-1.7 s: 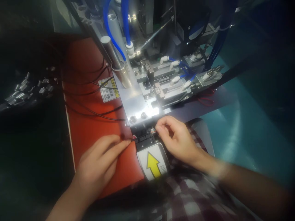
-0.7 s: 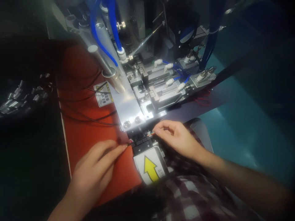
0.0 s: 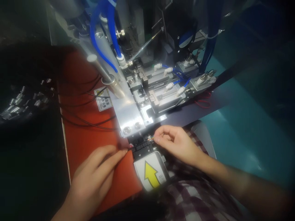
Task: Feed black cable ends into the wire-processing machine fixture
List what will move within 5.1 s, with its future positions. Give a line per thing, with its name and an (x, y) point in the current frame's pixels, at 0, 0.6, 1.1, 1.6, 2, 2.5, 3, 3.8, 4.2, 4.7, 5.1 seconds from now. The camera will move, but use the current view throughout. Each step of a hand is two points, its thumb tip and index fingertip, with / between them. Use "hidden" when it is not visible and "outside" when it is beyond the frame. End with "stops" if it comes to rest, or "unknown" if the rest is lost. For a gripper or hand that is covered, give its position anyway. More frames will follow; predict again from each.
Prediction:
black cable with metal connector end: (143, 142) (143, 142) (142, 141) (142, 142) (143, 142) (143, 142) (143, 142) (148, 156) (154, 169) (152, 174) (154, 173)
left hand: (110, 162)/(124, 152) (111, 163)/(125, 152) (110, 163)/(124, 153) (110, 161)/(124, 153) (109, 161)/(123, 153) (109, 162)/(123, 153) (110, 160)/(123, 153) (144, 180)/(146, 161) (160, 174)/(156, 176) (153, 175)/(150, 172) (155, 171)/(151, 178)
right hand: (154, 139)/(155, 142) (158, 137)/(156, 142) (159, 138)/(158, 142) (158, 139)/(157, 143) (156, 137)/(156, 141) (156, 140)/(155, 142) (156, 138)/(156, 143) (151, 157)/(160, 165) (159, 167)/(160, 169) (156, 175)/(160, 188) (156, 174)/(160, 183)

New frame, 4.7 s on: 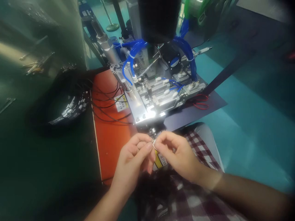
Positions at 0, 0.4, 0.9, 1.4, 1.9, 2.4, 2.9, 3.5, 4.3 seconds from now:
right hand: (156, 145)/(158, 152) (156, 145)/(159, 151) (157, 145)/(159, 149) (156, 141)/(159, 144) (154, 142)/(157, 146) (153, 142)/(157, 144) (152, 142)/(155, 147) (157, 143)/(157, 148) (156, 135)/(156, 138)

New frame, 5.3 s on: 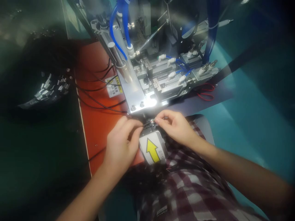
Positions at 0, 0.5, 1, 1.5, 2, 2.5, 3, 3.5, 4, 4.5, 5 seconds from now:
left hand: (141, 127)/(143, 126) (136, 129)/(143, 127) stops

